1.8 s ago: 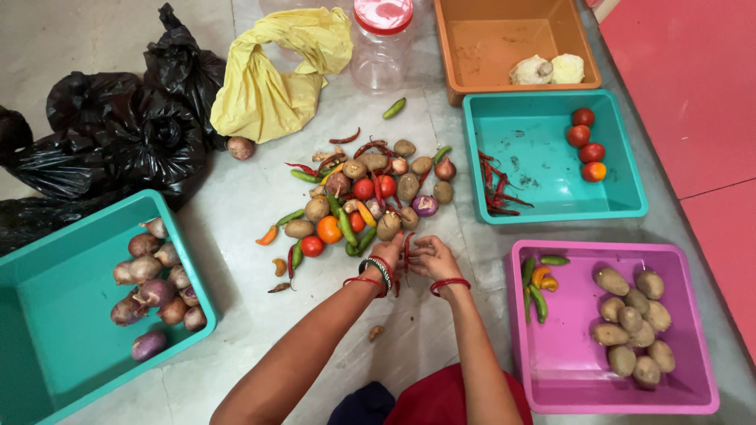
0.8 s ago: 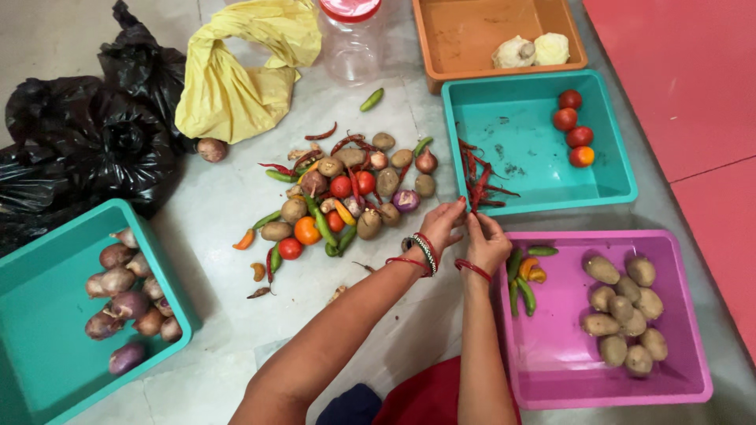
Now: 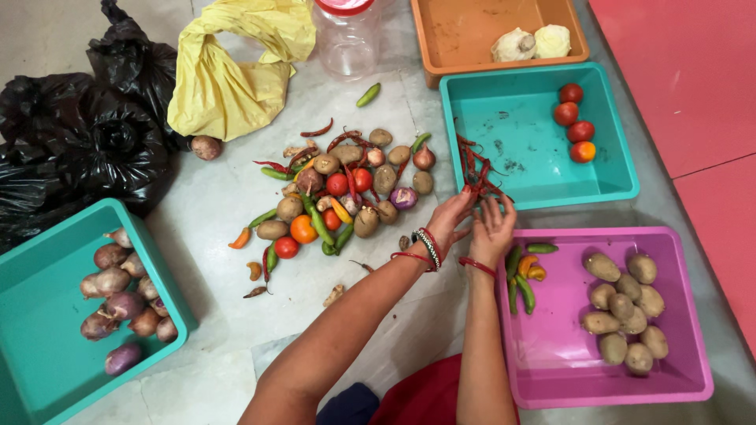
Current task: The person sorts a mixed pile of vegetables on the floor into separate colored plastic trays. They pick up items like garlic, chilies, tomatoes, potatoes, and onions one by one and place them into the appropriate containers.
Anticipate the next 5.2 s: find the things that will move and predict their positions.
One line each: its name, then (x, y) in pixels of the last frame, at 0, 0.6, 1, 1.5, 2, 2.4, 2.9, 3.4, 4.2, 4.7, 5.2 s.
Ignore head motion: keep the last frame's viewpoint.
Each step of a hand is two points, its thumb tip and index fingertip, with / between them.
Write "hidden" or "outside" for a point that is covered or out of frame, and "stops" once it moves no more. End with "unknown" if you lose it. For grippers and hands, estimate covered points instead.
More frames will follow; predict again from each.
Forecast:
dark dried red chili: (363, 266) (363, 266) (363, 266) (353, 300) (363, 287) (387, 265) (440, 235) (491, 174) (485, 180) (500, 184) (500, 184)
left hand: (463, 191)/(472, 191) (415, 198)/(420, 209) (390, 211)/(387, 218) (381, 240)/(368, 262) (386, 241)/(382, 258) (394, 233)/(392, 246) (440, 206)/(444, 217) (456, 199)/(459, 211) (446, 195)/(451, 207) (399, 232)/(401, 221) (368, 241)/(360, 221)
right hand: (478, 219)/(503, 197) (448, 224)/(449, 215) (401, 252)/(396, 247) (377, 282)/(385, 276) (376, 276)/(384, 271) (396, 255)/(400, 251) (447, 225)/(449, 225) (482, 186)/(490, 187) (475, 188)/(476, 184) (406, 221)/(405, 214) (370, 244)/(366, 215)

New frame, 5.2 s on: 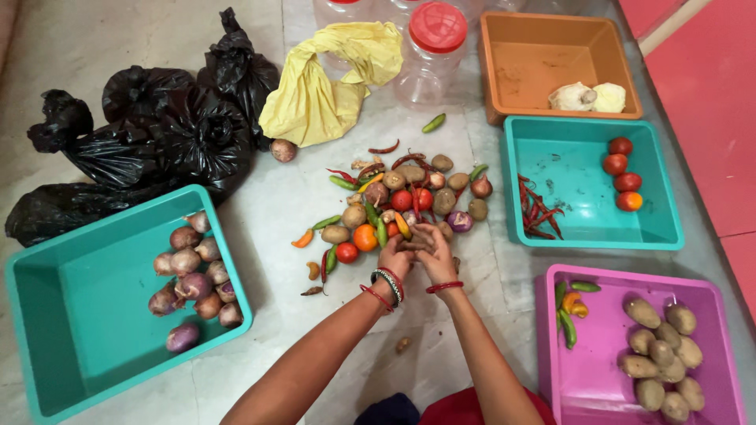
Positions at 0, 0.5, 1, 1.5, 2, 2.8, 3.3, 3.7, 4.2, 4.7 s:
yellow-orange chili: (402, 226) (399, 226) (411, 231) (474, 231) (546, 256) (553, 285) stops
left hand: (413, 251)/(406, 232) (407, 247)/(399, 233) (412, 241)/(410, 224) (465, 238)/(468, 224) (526, 277)/(533, 260) (547, 269)/(546, 277) (495, 248)/(500, 253) (418, 250)/(418, 242) (374, 255)/(373, 244) (384, 255)/(387, 243)
right hand: (418, 254)/(417, 226) (414, 254)/(414, 225) (417, 250)/(414, 225) (475, 243)/(475, 232) (542, 267)/(544, 259) (566, 286)/(567, 284) (545, 261)/(542, 255) (464, 251)/(460, 246) (409, 261)/(404, 242) (404, 268)/(401, 240)

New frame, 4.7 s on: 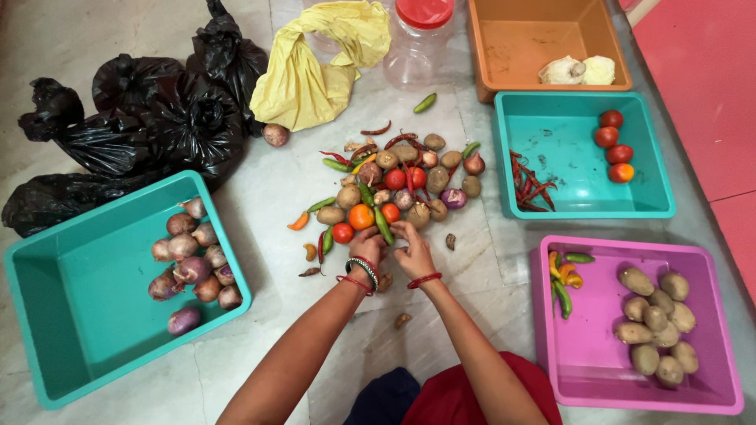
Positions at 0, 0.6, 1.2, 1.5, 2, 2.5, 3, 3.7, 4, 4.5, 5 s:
long green chili: (383, 226) (381, 227) (398, 221) (413, 217) (462, 221) (537, 233) (570, 267) (565, 271) stops
left hand: (380, 240)/(382, 228) (379, 231)/(379, 226) (394, 229)/(394, 219) (407, 230)/(408, 214) (452, 232)/(454, 216) (521, 239)/(527, 236) (554, 257)/(557, 267) (515, 231)/(518, 237) (469, 234)/(471, 232) (391, 237)/(390, 228) (396, 239)/(397, 229)
right hand: (400, 250)/(395, 223) (400, 247)/(397, 223) (406, 236)/(410, 218) (416, 232)/(418, 214) (462, 228)/(464, 218) (535, 240)/(539, 230) (571, 276)/(580, 274) (554, 246)/(554, 242) (505, 235)/(503, 230) (425, 241)/(422, 232) (409, 254)/(408, 236)

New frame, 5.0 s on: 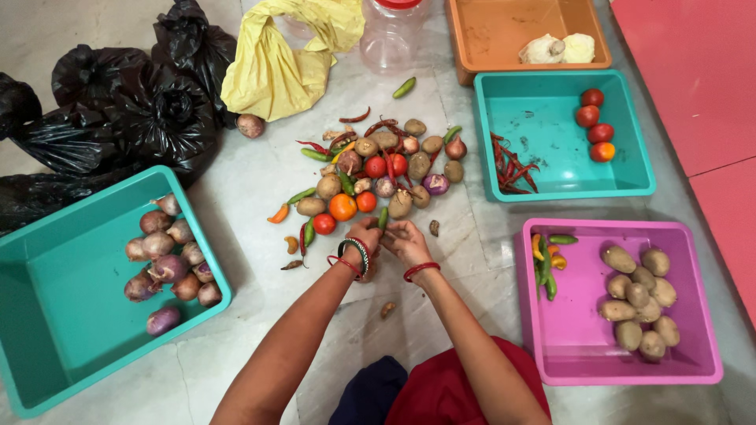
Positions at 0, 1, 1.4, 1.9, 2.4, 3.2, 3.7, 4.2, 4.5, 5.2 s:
green chili: (383, 220) (392, 215) (396, 210) (410, 202) (446, 202) (551, 238) (543, 249) stops
left hand: (379, 230)/(380, 220) (384, 222)/(384, 215) (386, 216)/(388, 210) (399, 209)/(403, 201) (434, 210)/(440, 202) (536, 235)/(546, 241) (535, 233)/(538, 241) (495, 219)/(502, 228) (430, 223)/(431, 228) (358, 237)/(359, 224)
right hand: (393, 245)/(391, 227) (405, 237)/(408, 219) (409, 235)/(412, 216) (422, 230)/(426, 210) (460, 225)/(464, 209) (551, 239)/(557, 234) (552, 249)/(554, 246) (517, 232)/(517, 226) (461, 230)/(459, 224) (384, 242)/(386, 216)

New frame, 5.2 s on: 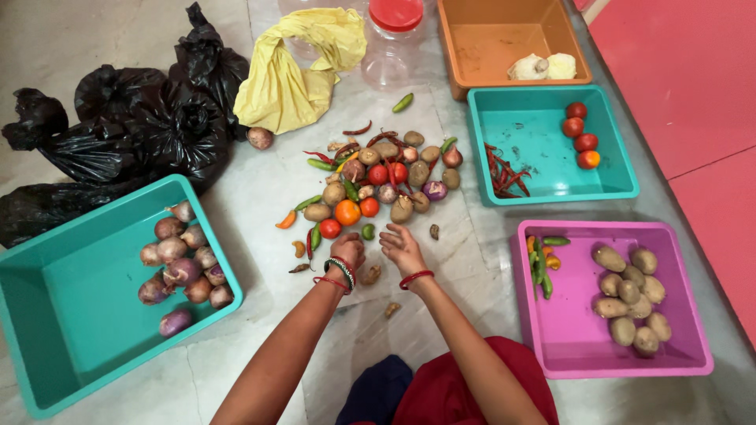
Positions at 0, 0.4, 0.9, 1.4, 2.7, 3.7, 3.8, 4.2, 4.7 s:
short stubby green chili: (367, 231) (367, 234) (370, 233) (396, 230) (536, 228) (548, 244) (549, 254) stops
left hand: (361, 246)/(362, 234) (363, 245)/(366, 231) (363, 236)/(363, 233) (388, 230)/(387, 224) (511, 232)/(517, 228) (529, 232)/(530, 239) (528, 229)/(528, 236) (495, 214)/(495, 219) (400, 216)/(401, 216)
right hand: (387, 249)/(388, 225) (383, 260)/(381, 227) (388, 256)/(385, 226) (410, 250)/(409, 225) (524, 235)/(533, 225) (555, 256)/(563, 243) (552, 255)/(561, 242) (540, 245)/(549, 230) (470, 237)/(473, 222)

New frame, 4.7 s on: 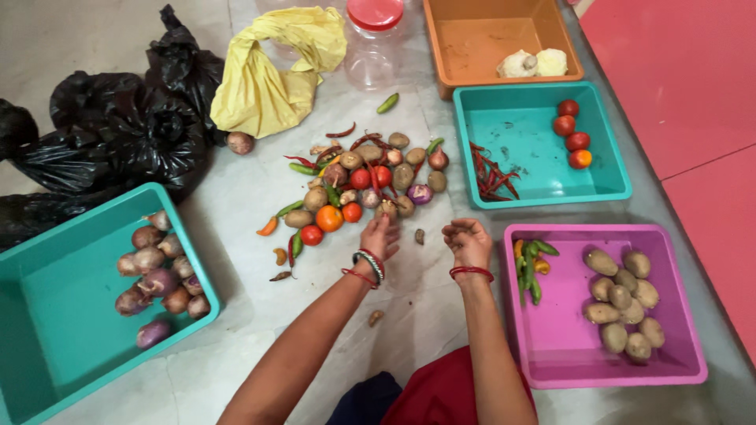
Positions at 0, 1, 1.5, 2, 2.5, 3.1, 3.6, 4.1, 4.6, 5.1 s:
light green chili: (297, 243) (297, 243) (297, 243) (303, 253) (297, 250) (313, 231) (347, 219) (391, 217) (436, 220) (500, 228)
left hand: (384, 217)/(387, 217) (289, 254)/(293, 245) (303, 256)/(308, 246) (308, 254)/(307, 247) (310, 261)/(308, 251) (324, 247)/(322, 234) (354, 236)/(352, 218) (388, 226)/(391, 213) (428, 230)/(431, 217) (484, 229)/(490, 229)
right hand: (454, 238)/(457, 223) (339, 283)/(332, 257) (328, 284)/(323, 261) (331, 282)/(326, 258) (331, 282)/(324, 255) (345, 268)/(338, 240) (372, 251)/(371, 228) (405, 226)/(406, 215) (436, 230)/(445, 219) (498, 240)/(502, 225)

